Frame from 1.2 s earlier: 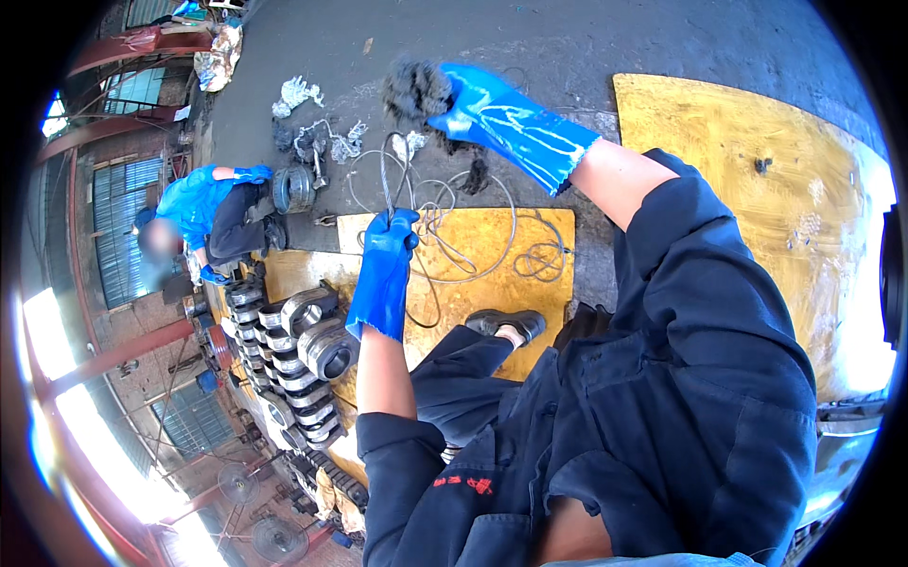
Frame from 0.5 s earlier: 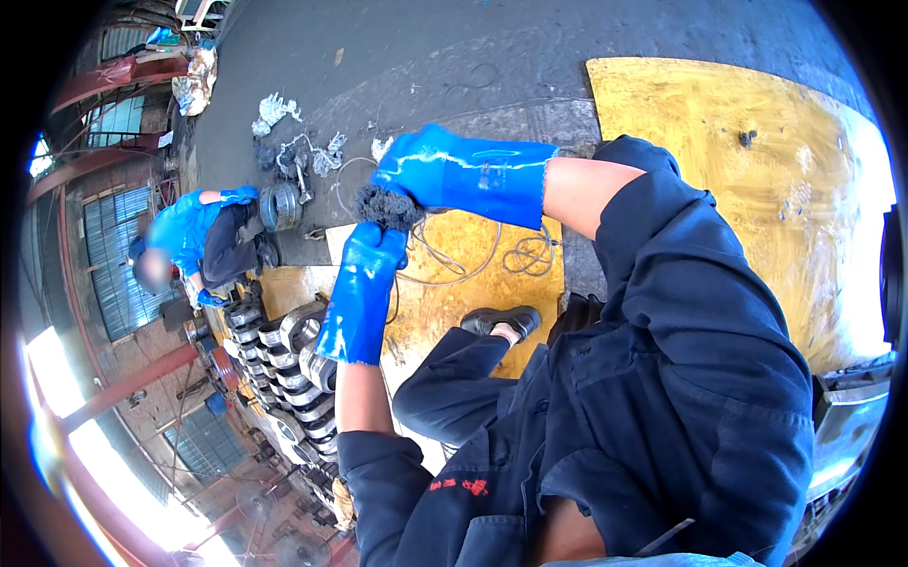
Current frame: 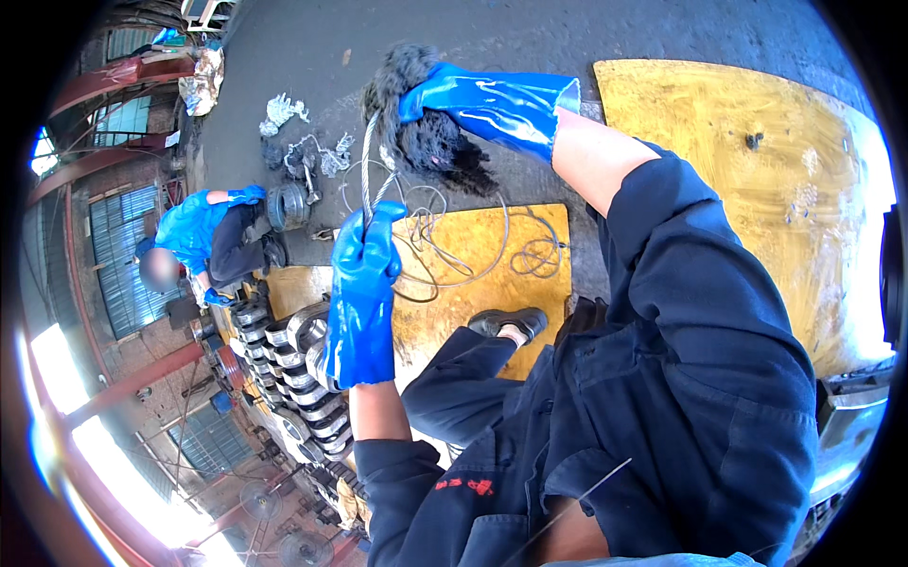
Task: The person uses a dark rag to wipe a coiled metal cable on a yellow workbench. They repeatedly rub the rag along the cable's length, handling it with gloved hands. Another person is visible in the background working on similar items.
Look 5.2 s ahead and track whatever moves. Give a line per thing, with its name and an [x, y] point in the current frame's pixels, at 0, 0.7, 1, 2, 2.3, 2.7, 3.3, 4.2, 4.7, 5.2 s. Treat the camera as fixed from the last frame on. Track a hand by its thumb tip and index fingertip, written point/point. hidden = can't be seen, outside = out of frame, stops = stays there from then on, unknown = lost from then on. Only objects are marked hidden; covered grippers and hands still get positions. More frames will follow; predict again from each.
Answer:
dark rag: [423, 125] [389, 203] [399, 143] [558, 95] stops
long steel cable with looped ends: [390, 206] [380, 229] [395, 251] [374, 335] [375, 346] [364, 336] [349, 340] [322, 339] [329, 365] [357, 351]
left hand: [388, 212]/[400, 209] [359, 189]/[360, 181] [313, 221]/[317, 212] [293, 339]/[296, 325] [313, 344]/[317, 332] [303, 364]/[304, 348] [304, 376]/[307, 357] [306, 398]/[305, 384] stops
right hand: [408, 110]/[395, 101] [390, 200]/[379, 193] [419, 164]/[409, 154] [507, 220]/[507, 209] [549, 259]/[539, 244] [488, 294]/[485, 288] [483, 266]/[485, 261] [257, 263]/[252, 262] [147, 341]/[141, 333] [164, 285]/[156, 270]

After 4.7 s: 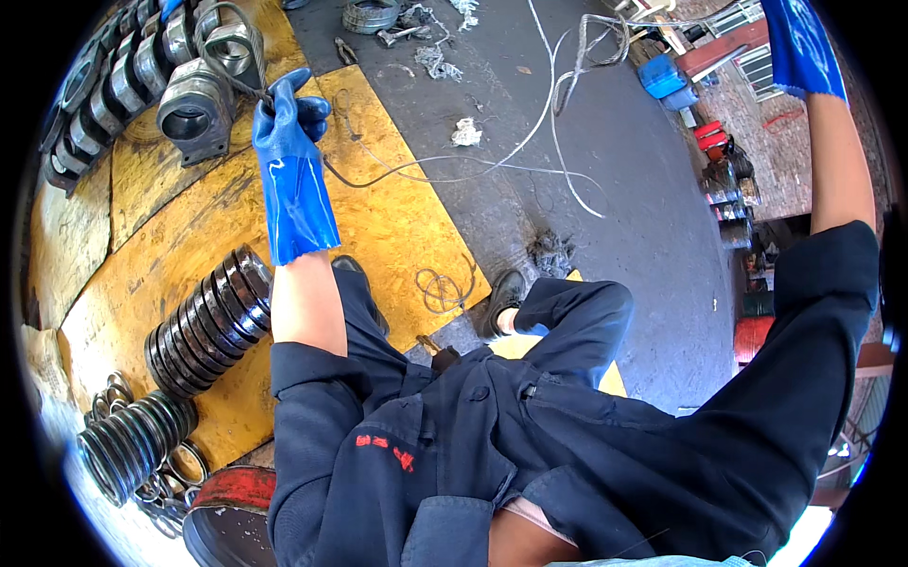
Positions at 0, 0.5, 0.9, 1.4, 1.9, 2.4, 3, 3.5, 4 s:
long steel cable with looped ends: [504, 159] [485, 184] [444, 175] [458, 158] [453, 127] [436, 126] [433, 196] [418, 209] [441, 184]
left hand: [281, 80]/[302, 75] [264, 83]/[284, 78] [243, 92]/[267, 79] [358, 59]/[366, 61] [386, 77]/[380, 86] [379, 114]/[384, 127] [393, 148]/[400, 162] [377, 167]/[391, 178] [388, 140]/[403, 149]
right hand: outside [640, 4]/[647, 2] [597, 179]/[595, 179] [500, 251]/[500, 249] [415, 247]/[413, 249] [426, 256]/[424, 259] [434, 257]/[433, 250] [432, 265]/[429, 267] [519, 222]/[517, 227]

